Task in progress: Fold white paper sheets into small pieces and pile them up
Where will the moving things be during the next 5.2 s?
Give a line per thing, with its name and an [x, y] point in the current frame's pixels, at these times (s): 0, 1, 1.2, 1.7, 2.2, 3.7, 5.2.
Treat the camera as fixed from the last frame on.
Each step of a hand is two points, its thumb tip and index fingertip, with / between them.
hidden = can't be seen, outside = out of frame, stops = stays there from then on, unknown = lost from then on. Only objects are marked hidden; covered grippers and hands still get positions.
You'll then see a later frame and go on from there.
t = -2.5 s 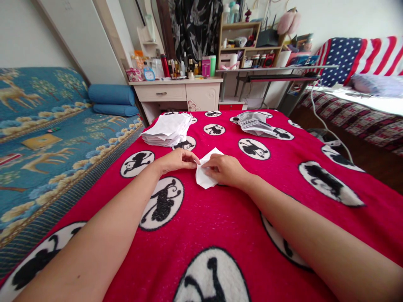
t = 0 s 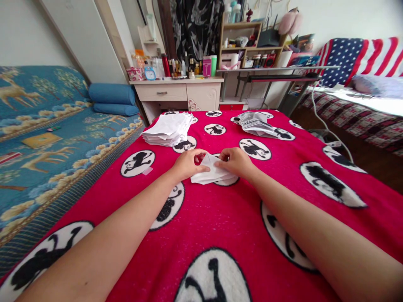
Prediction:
folded white paper sheet: [211, 170] [204, 170] [202, 164] [206, 148] [210, 162] [215, 160] [216, 175]
left hand: [210, 170]/[209, 155] [202, 148]/[199, 151] [199, 144]/[198, 147] [209, 153]/[204, 150] [205, 166]/[206, 151] [206, 169]/[209, 167] [208, 171]/[208, 164]
right hand: [217, 163]/[221, 163] [214, 160]/[223, 168] [214, 159]/[223, 169] [215, 153]/[218, 161] [218, 163]/[217, 150] [220, 152]/[222, 149] [221, 170]/[218, 167]

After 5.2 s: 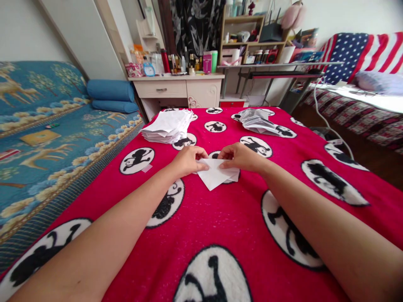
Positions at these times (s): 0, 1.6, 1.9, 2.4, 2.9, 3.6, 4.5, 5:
folded white paper sheet: [216, 173] [204, 162] [202, 159] [211, 144] [212, 150] [212, 156] [214, 157] [217, 152]
right hand: [221, 167]/[218, 164] [213, 168]/[217, 169] [211, 167]/[214, 167] [212, 155]/[216, 159] [214, 151]/[217, 161] [214, 155]/[215, 163] [220, 155]/[219, 153] [221, 158]/[220, 158]

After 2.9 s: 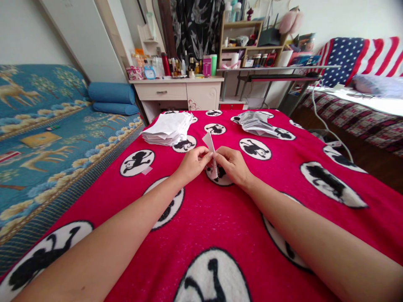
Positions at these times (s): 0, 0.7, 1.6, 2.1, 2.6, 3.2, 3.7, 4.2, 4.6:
folded white paper sheet: [212, 153] [212, 159] [214, 159] [216, 155] [217, 156] [213, 159] [214, 161] [213, 163] [215, 166]
left hand: [215, 154]/[212, 159] [215, 154]/[210, 161] [203, 158]/[204, 155] [206, 153]/[215, 147] [212, 155]/[208, 160] [216, 163]/[208, 162] [209, 157]/[209, 151] [208, 155]/[207, 154] [211, 156]/[211, 157]
right hand: [213, 153]/[217, 164] [214, 157]/[215, 165] [219, 157]/[219, 155] [221, 160]/[220, 161] [222, 149]/[220, 160] [216, 152]/[218, 156] [214, 153]/[218, 159] [213, 154]/[223, 161] [214, 156]/[223, 162]

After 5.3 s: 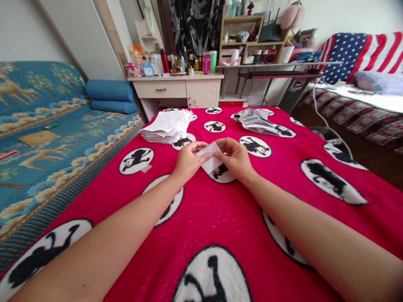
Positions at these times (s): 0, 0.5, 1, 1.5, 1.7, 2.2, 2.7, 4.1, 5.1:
left hand: [213, 155]/[209, 146] [212, 150]/[208, 145] [206, 146]/[207, 144] [209, 152]/[206, 146] [209, 154]/[207, 152] [216, 161]/[210, 149] [211, 158]/[210, 151] [213, 156]/[209, 151] [206, 152]/[204, 155]
right hand: [213, 153]/[214, 147] [211, 152]/[210, 146] [218, 148]/[223, 151] [216, 152]/[215, 152] [215, 154]/[215, 154] [215, 150]/[219, 152] [211, 153]/[217, 155] stops

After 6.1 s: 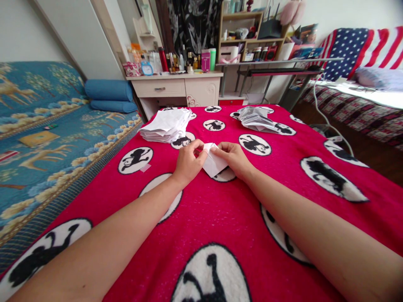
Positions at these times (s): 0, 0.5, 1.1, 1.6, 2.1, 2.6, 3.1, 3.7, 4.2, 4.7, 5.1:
left hand: [207, 150]/[205, 153] [206, 150]/[205, 153] [210, 152]/[209, 148] [216, 158]/[212, 150] [207, 153]/[204, 143] [205, 156]/[207, 150] [207, 160]/[207, 155] [206, 159]/[206, 149] [206, 157]/[208, 154] [206, 159]/[205, 148] [208, 161]/[206, 147]
right hand: [211, 148]/[218, 155] [211, 153]/[219, 158] [214, 143]/[216, 155] [213, 144]/[218, 154] [213, 154]/[212, 146] [215, 156]/[215, 154] [216, 160]/[216, 157] [218, 155]/[215, 148] [217, 155]/[217, 153] [216, 154]/[216, 150] [214, 157]/[214, 151]

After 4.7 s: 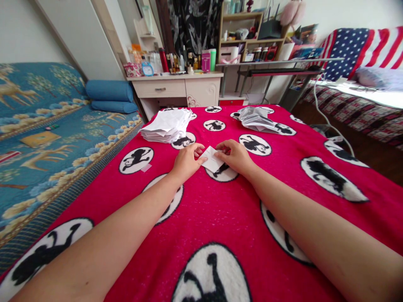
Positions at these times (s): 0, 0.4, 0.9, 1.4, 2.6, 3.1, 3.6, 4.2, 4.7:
folded white paper sheet: [212, 159] [212, 159] [213, 150] [212, 148] [213, 148] [213, 156] [213, 157] [213, 159] [214, 156]
left hand: [206, 159]/[205, 148] [208, 161]/[207, 147] [215, 159]/[211, 151] [211, 156]/[209, 150] [208, 152]/[204, 140] [207, 154]/[205, 154] [202, 161]/[208, 161] [215, 169]/[211, 163] [209, 163]/[212, 163]
right hand: [216, 154]/[216, 150] [214, 157]/[214, 151] [216, 147]/[219, 146] [217, 150]/[218, 145] [218, 148]/[217, 135] [216, 152]/[217, 153] [225, 159]/[218, 161] [223, 158]/[217, 158] [221, 149]/[218, 147]

